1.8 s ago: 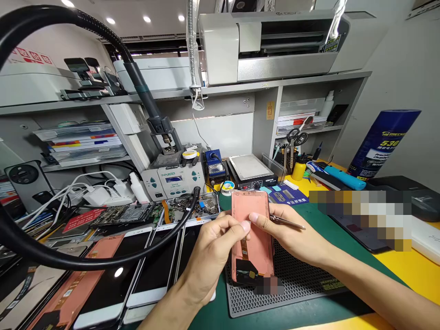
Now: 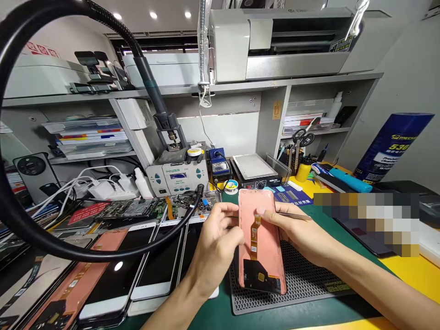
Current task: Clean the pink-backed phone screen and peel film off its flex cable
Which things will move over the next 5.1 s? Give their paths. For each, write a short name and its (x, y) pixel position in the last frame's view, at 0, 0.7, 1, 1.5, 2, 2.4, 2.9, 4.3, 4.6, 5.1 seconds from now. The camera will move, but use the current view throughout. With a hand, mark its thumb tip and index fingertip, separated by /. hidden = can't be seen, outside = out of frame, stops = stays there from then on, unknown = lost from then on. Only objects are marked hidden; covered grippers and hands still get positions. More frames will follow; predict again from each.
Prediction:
pink-backed phone screen: (261, 239) (264, 233) (265, 233) (265, 231) (269, 233) (268, 233) (258, 229) (257, 224) (250, 219) (234, 204)
metal tweezers: (290, 215) (298, 210) (297, 210) hidden hidden hidden hidden (422, 304) (430, 298) (342, 302)
left hand: (243, 235)/(241, 212) (268, 243)/(273, 241) (271, 250)/(274, 248) (266, 250)/(272, 235) (273, 256)/(274, 243) (271, 252)/(272, 235) (264, 239)/(265, 241) (272, 234)/(264, 214) (262, 222)/(258, 211) (245, 208)/(241, 190)
right hand: (258, 211)/(258, 219) (264, 202)/(264, 213) (266, 199)/(267, 214) (259, 225)/(256, 216) (266, 212)/(262, 209) (267, 214)/(260, 205) (267, 196)/(263, 201) (378, 264)/(354, 252) (376, 270)/(350, 256) (318, 309)/(302, 280)

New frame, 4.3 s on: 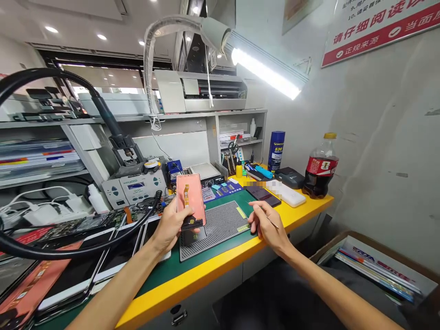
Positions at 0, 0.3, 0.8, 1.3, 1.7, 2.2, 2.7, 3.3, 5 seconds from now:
pink-backed phone screen: (190, 201) (187, 198) (178, 195) (164, 203) (161, 217) (163, 220) (165, 223) (167, 223) (198, 226)
metal tweezers: (267, 218) (263, 212) (236, 230) (211, 178) (207, 194) (207, 194) (207, 194) (207, 193) (213, 177)
left hand: (197, 203)/(197, 195) (191, 197)/(193, 194) (183, 192)/(183, 184) (169, 195)/(170, 188) (167, 204)/(165, 197) unknown
right hand: (251, 206)/(247, 206) (246, 207)/(242, 207) (226, 238)/(221, 228) (198, 176)/(199, 187) (198, 198)/(202, 200) (197, 198)/(200, 202) (197, 197)/(201, 202) (198, 196)/(201, 201) (210, 173)/(211, 177)

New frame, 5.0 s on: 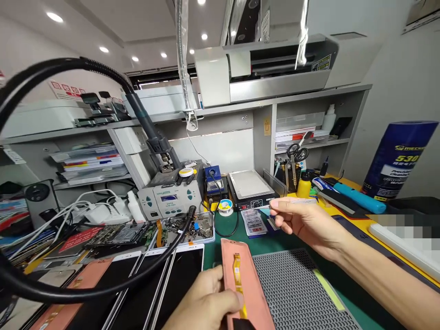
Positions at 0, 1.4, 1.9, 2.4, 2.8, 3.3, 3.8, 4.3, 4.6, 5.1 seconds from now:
pink-backed phone screen: (244, 291) (257, 294) stops
metal tweezers: (275, 211) (274, 230) (278, 222) (252, 209) (249, 213) (255, 211) (253, 213) (252, 214) (253, 211) (245, 233)
left hand: (254, 306)/(259, 288) (228, 236)/(239, 248) (224, 245)/(223, 258) (197, 238)/(196, 254) (194, 242)/(194, 259) (201, 244)/(201, 255) (202, 246)/(201, 257) (201, 246)/(199, 258) (202, 246)/(200, 257) (203, 246)/(217, 260)
right hand: (269, 203)/(270, 208) (260, 233)/(263, 239) (260, 225)/(260, 229) (237, 213)/(240, 216) (238, 215)/(241, 219) (241, 212)/(244, 217) (240, 214)/(243, 219) (238, 214)/(242, 219) (239, 211)/(243, 217) (227, 239)/(234, 245)

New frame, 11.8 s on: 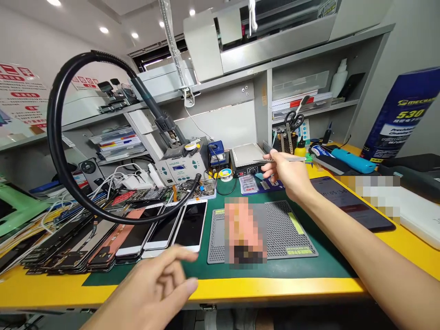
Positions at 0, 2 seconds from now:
pink-backed phone screen: (243, 232) (222, 206)
metal tweezers: (286, 159) (262, 186)
left hand: (203, 266)/(201, 250) (226, 200)/(235, 202)
right hand: (268, 150)/(264, 158) (246, 176)/(247, 180)

